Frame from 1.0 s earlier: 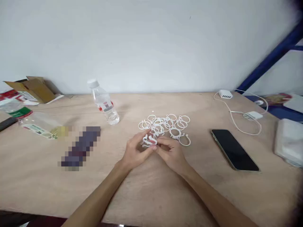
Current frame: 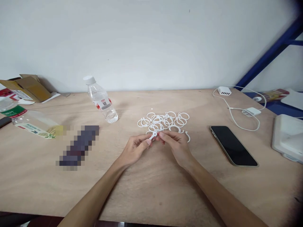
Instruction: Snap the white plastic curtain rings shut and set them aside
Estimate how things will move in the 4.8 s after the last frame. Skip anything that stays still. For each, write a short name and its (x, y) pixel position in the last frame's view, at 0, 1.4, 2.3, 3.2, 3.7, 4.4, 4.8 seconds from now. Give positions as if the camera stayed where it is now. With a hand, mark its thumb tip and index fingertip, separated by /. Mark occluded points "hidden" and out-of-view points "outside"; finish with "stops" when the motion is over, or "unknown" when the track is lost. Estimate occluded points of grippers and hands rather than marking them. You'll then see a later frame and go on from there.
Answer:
white plastic curtain ring: (153, 136) (153, 136) (150, 138) (153, 141) (126, 134) stops
white plastic curtain ring: hidden hidden hidden hidden (150, 140) (157, 144) (159, 138)
left hand: (153, 139)/(159, 141) (154, 141)/(156, 133) (154, 138)/(156, 138) (157, 147)/(155, 138) (135, 140)/(133, 129) (156, 145)/(161, 141) (165, 147)/(162, 128)
right hand: (159, 133)/(157, 137) (157, 134)/(154, 134) (159, 135)/(157, 139) (166, 140)/(162, 140) (166, 138)/(161, 143) (157, 149)/(155, 144) (163, 141)/(160, 144)

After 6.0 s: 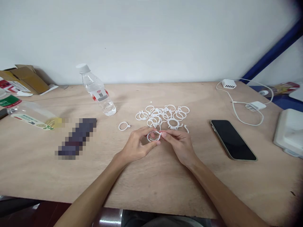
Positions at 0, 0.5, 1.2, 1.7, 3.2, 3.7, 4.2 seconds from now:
white plastic curtain ring: (154, 136) (152, 144) (129, 128) stops
white plastic curtain ring: hidden hidden (153, 135) (159, 135) (112, 129) (114, 131) (114, 131)
left hand: (160, 142)/(161, 136) (160, 148)/(160, 133) (158, 139)/(156, 127) (158, 142)/(161, 144) (129, 128)/(125, 117) (155, 135)/(159, 132) (156, 136)/(155, 139)
right hand: (161, 133)/(158, 132) (158, 138)/(156, 138) (162, 136)/(159, 136) (164, 129)/(161, 133) (163, 133)/(159, 130) (162, 136)/(156, 137) (163, 129)/(159, 127)

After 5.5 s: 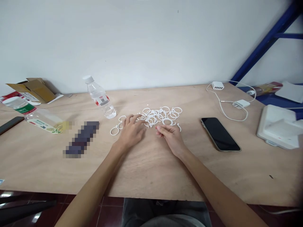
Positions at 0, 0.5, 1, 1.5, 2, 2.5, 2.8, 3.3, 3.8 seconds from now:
white plastic curtain ring: hidden (151, 126) (143, 124) (153, 125) (154, 124) (152, 126) (142, 134) (143, 133) (136, 134)
white plastic curtain ring: hidden hidden (145, 122) (151, 123) (146, 122) (144, 123) stops
left hand: (144, 129)/(147, 124) (150, 130)/(152, 130) (142, 117)/(143, 118) (151, 122)/(150, 124) (146, 118)/(146, 122) (151, 129)/(148, 131) (151, 140)/(142, 134) (152, 139)/(152, 134) (139, 137)/(139, 128)
right hand: (157, 127)/(156, 129) (160, 133)/(151, 125) (156, 134)/(152, 125) (157, 131)/(155, 134) (159, 130)/(154, 129) (159, 129)/(156, 123) (152, 136)/(147, 133) (153, 132)/(149, 131) (151, 136)/(146, 135)

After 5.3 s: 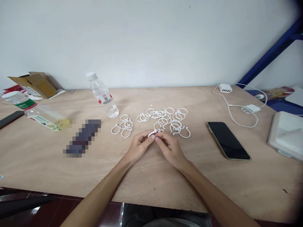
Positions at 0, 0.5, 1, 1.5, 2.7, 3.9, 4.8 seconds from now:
white plastic curtain ring: (152, 133) (150, 135) (150, 137) (131, 133) (130, 134) (130, 134) hidden
white plastic curtain ring: (159, 126) (159, 126) (159, 126) (159, 126) (153, 136) (151, 137) (135, 124)
left hand: (157, 135)/(161, 135) (155, 139)/(151, 127) (157, 142)/(154, 130) (137, 131)/(136, 119) (155, 140)/(160, 139) (157, 139)/(157, 140) (138, 130)/(141, 118)
right hand: (156, 137)/(152, 139) (159, 132)/(156, 131) (157, 135)/(154, 134) (163, 133)/(159, 128) (160, 138)/(155, 140) (158, 134)/(155, 137) (160, 134)/(160, 126)

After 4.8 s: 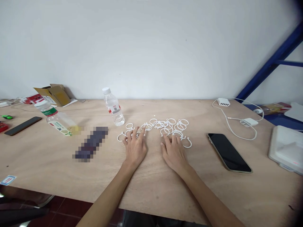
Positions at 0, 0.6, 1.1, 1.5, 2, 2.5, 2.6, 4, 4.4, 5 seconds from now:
white plastic curtain ring: hidden (160, 135) (162, 138) (161, 138) (161, 136) (157, 142) (157, 143) (146, 137) (145, 138) (144, 140)
white plastic curtain ring: hidden (162, 138) (158, 142) (158, 143) (159, 145) (163, 149) (163, 149) (163, 149) (159, 146) (158, 145)
left hand: (142, 138)/(146, 127) (151, 143)/(155, 134) (152, 144)/(160, 137) (156, 147)/(161, 139) (155, 146)/(160, 138) (156, 145)/(158, 136) (156, 144)/(158, 141) (149, 140)/(148, 132) (160, 149)/(157, 140) (161, 148)/(162, 144)
right hand: (163, 143)/(163, 135) (165, 143)/(160, 142) (165, 144)/(158, 146) (166, 144)/(158, 144) (164, 146)/(157, 147) (163, 141)/(160, 139) (162, 141)/(161, 138) (166, 141)/(164, 138) (165, 144)/(165, 148) (164, 139)/(163, 144)

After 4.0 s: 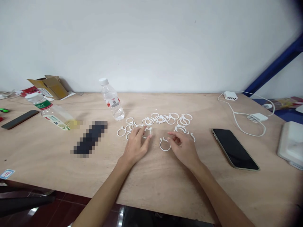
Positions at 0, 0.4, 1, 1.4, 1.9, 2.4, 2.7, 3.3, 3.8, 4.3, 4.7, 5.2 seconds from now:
white plastic curtain ring: (165, 145) (161, 142) (160, 141) (159, 147) (160, 140) (157, 140) (146, 132) (145, 138) hidden hidden hidden hidden
white plastic curtain ring: hidden hidden (149, 121) (149, 121) (149, 121) (149, 121) (149, 121) (151, 122) (160, 128) (163, 133) (160, 135) (158, 134)
left hand: (150, 136)/(149, 127) (161, 145)/(159, 136) (163, 145)/(164, 140) (159, 142)/(158, 152) (163, 146)/(162, 136) (163, 146)/(161, 144) (147, 136)/(146, 127) (151, 124)/(152, 124) (156, 131)/(154, 132) (159, 133)/(157, 136) (164, 136)/(164, 133) (162, 136)/(160, 132)
right hand: (168, 137)/(166, 134) (167, 140)/(166, 144) (166, 135)/(165, 141) (160, 140)/(155, 137) (165, 134)/(163, 135) (163, 137)/(161, 140) (160, 140)/(156, 136) (159, 143)/(155, 142) (168, 131)/(163, 130) (168, 132)/(165, 130) (166, 133)/(165, 137) (164, 135)/(161, 137)

